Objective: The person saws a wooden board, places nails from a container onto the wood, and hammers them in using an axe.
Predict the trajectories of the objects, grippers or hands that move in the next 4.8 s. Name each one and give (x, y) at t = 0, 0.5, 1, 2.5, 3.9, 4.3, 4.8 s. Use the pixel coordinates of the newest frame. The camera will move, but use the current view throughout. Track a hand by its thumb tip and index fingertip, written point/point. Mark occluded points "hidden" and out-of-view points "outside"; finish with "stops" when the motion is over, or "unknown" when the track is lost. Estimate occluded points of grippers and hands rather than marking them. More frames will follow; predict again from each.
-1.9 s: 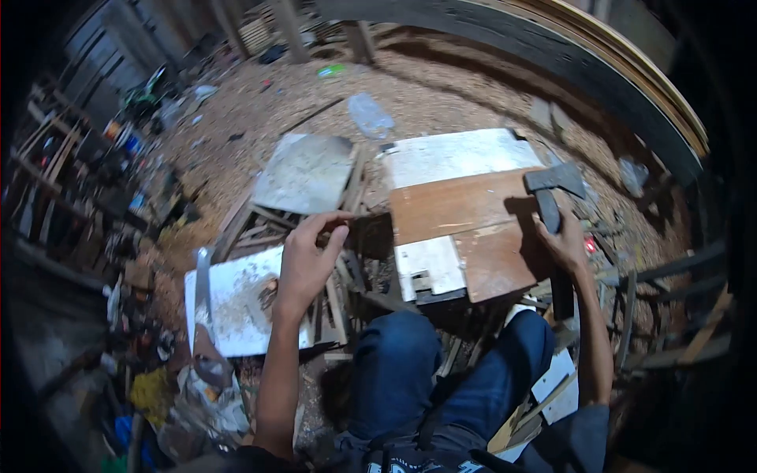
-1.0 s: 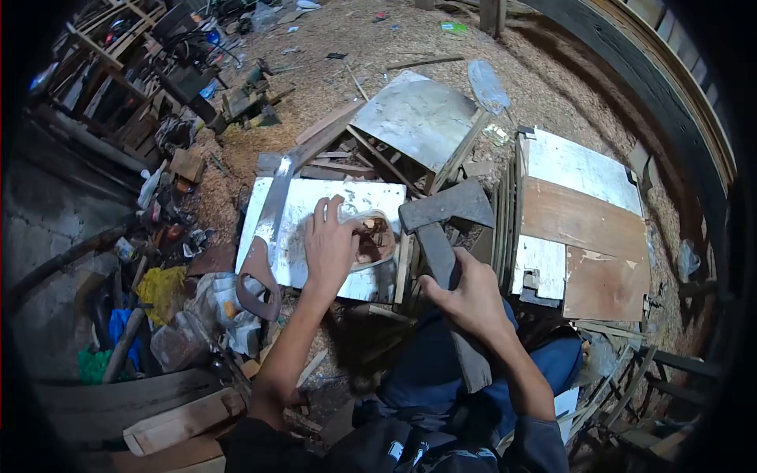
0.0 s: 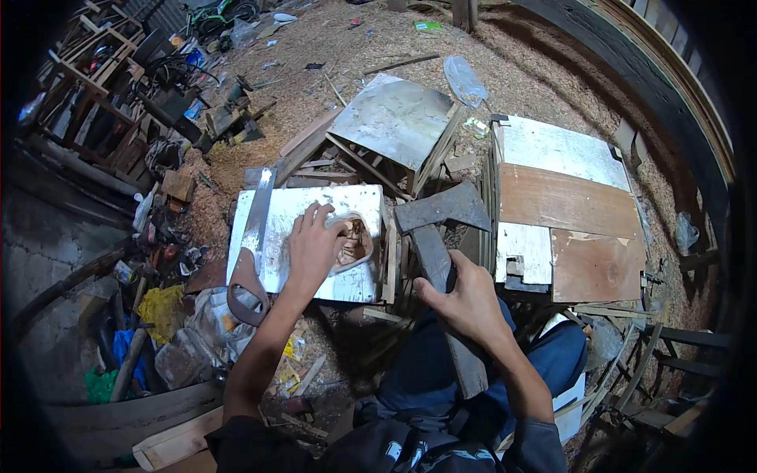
axe with dark wooden handle: (434, 258) (439, 256) (528, 231) (549, 243) (553, 237) (539, 227) (543, 225)
small metal nail: hidden hidden (488, 201) (512, 214) (508, 214) hidden hidden
left hand: (342, 240)/(339, 232) (346, 228)/(343, 222) (474, 208)/(478, 193) (509, 214)/(508, 204) (505, 215)/(506, 206) (506, 214)/(504, 209) (491, 200)/(492, 191)
right hand: (419, 284)/(446, 261) (422, 281)/(449, 263) (509, 252)/(532, 231) (533, 256)/(553, 241) (542, 258)/(559, 243) (533, 249)/(548, 238) (537, 245)/(554, 235)

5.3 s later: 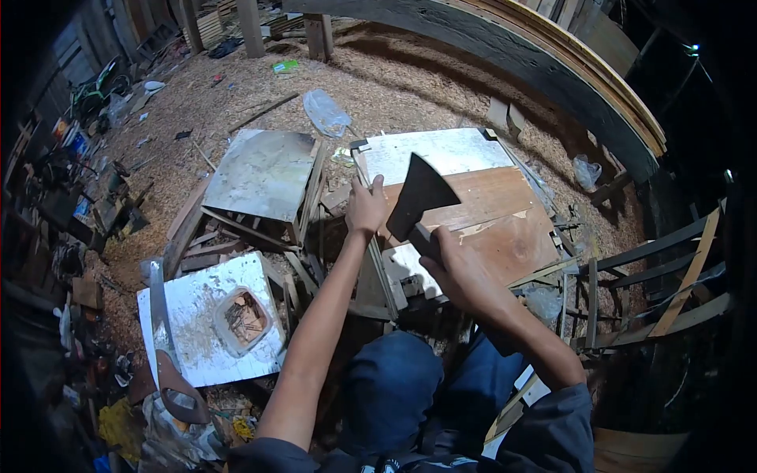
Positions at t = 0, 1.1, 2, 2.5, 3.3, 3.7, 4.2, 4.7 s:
axe with dark wooden handle: (425, 236) (415, 251) (410, 245) (428, 242) (482, 257) (480, 257) stops
left hand: (379, 177)/(354, 179) (375, 180)/(351, 179) (370, 177)/(349, 181) (373, 179)/(348, 180) (391, 293)/(370, 254) (391, 303)/(371, 252) (396, 311)/(385, 261) (400, 318)/(387, 285)
right hand: (427, 258)/(438, 242) (414, 272)/(427, 258) (415, 269)/(426, 255) (428, 259)/(444, 248) (475, 257)/(476, 258) stops

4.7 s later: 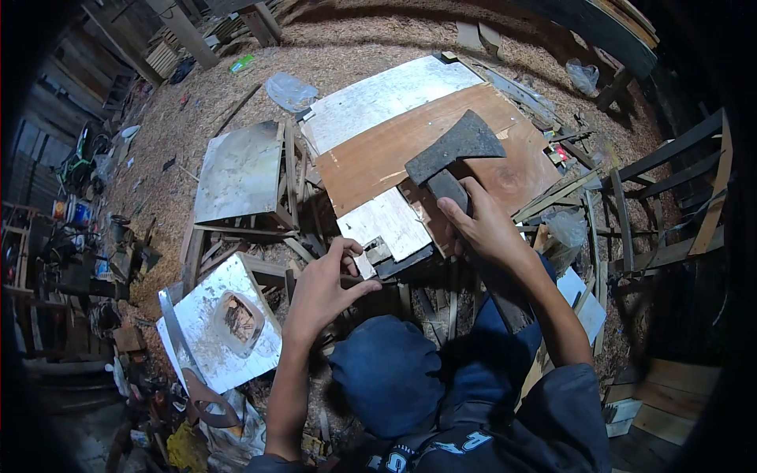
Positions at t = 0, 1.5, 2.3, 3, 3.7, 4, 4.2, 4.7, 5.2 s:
axe with dark wooden handle: (453, 196) (456, 196) (456, 198) (358, 237) (278, 290) (321, 276) (356, 269) (507, 205) (549, 126)
small metal nail: hidden hidden hidden hidden hidden hidden hidden (388, 217) (482, 101)
left hand: (378, 287)/(355, 253) (403, 253)/(386, 215) (378, 261)/(369, 237) (228, 326)/(224, 319) (234, 322)/(228, 323) (228, 324)/(224, 323) (219, 316)/(213, 315) (383, 225)/(380, 214) (480, 95)/(477, 96)
right hand: (443, 201)/(454, 195) (444, 201)/(458, 192) (442, 203)/(456, 197) (347, 274)/(361, 231) (279, 323)/(280, 277) (318, 313)/(326, 268) (351, 307)/(362, 261) (490, 231)/(505, 195) (534, 120)/(547, 119)

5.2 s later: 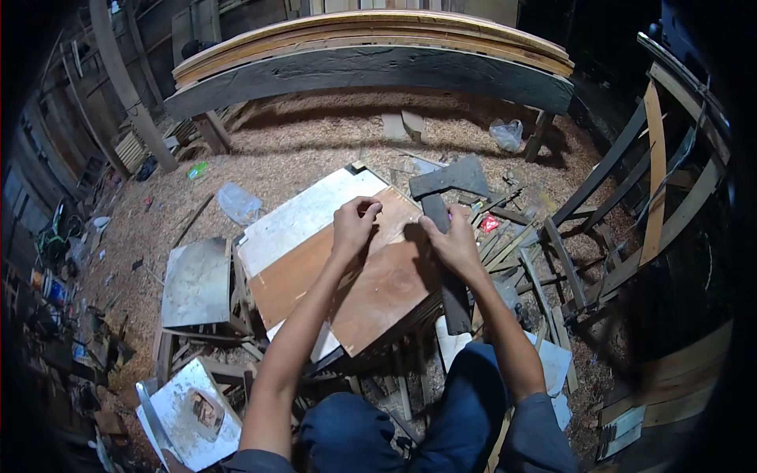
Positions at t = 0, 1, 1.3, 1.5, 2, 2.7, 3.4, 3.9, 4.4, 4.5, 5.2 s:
axe with dark wooden handle: (440, 219) (444, 220) (442, 218) (439, 220) (388, 172) (389, 171) (386, 172) (401, 166) (398, 162) (396, 155) (388, 173)
small metal nail: (380, 209) (379, 188) (382, 189) (383, 191) (379, 190) hidden hidden hidden hidden hidden hidden
left hand: (376, 205)/(376, 205) (377, 188)/(375, 187) (380, 189)/(377, 189) (379, 190)/(376, 189) (374, 194)/(375, 194) (365, 196)/(366, 185) (349, 199)/(343, 190) stops
right hand: (422, 219)/(439, 211) (432, 222)/(441, 223) (430, 222)/(440, 223) (426, 228)/(438, 223) (391, 192)/(400, 174) (393, 190)/(404, 175) (400, 184)/(403, 170) (406, 179)/(411, 165) (400, 179)/(410, 168) (399, 177)/(406, 166) (402, 189)/(406, 177)

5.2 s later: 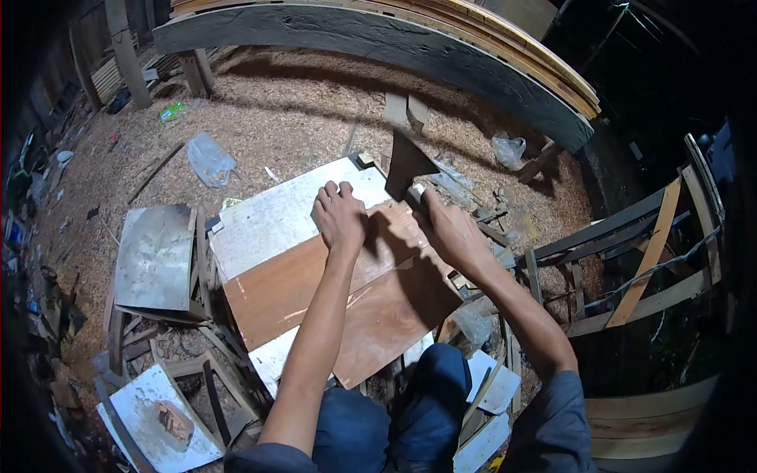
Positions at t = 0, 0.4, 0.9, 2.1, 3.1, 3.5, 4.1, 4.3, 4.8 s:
axe with dark wooden handle: (412, 194) (403, 198) (422, 211) (457, 262) (481, 311) (495, 309) (480, 306) (483, 311) (497, 318)
left hand: (353, 202)/(346, 189) (354, 203)/(348, 192) (356, 199)/(354, 192) (393, 216)/(389, 198) (386, 281)/(386, 272) (358, 254)/(355, 256) (377, 310)/(369, 307) (370, 310)/(355, 290) (370, 366)/(405, 323)
right hand: (424, 217)/(431, 205) (409, 215)/(418, 203) (417, 221)/(431, 215) (447, 259)/(449, 255) (470, 316)/(477, 300) (486, 311)/(488, 300) (471, 307)/(474, 296) (472, 314)/(477, 298) (488, 320)/(491, 310)

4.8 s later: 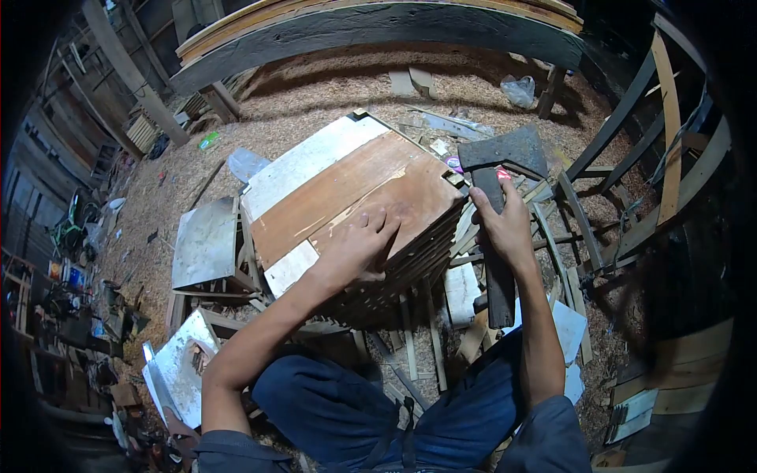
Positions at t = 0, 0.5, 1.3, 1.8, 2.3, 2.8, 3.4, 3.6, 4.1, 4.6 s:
axe with dark wooden handle: (490, 193) (476, 194) (419, 209) (418, 204) stops
left hand: (375, 274)/(396, 217) (388, 268)/(394, 220) (303, 164)/(301, 155) (314, 176)/(289, 148) (312, 178)/(313, 173) (325, 188)/(332, 178) stops
right hand: (473, 189)/(486, 190) (459, 196)/(471, 192) (398, 226)/(423, 201) (392, 221)/(415, 201) stops

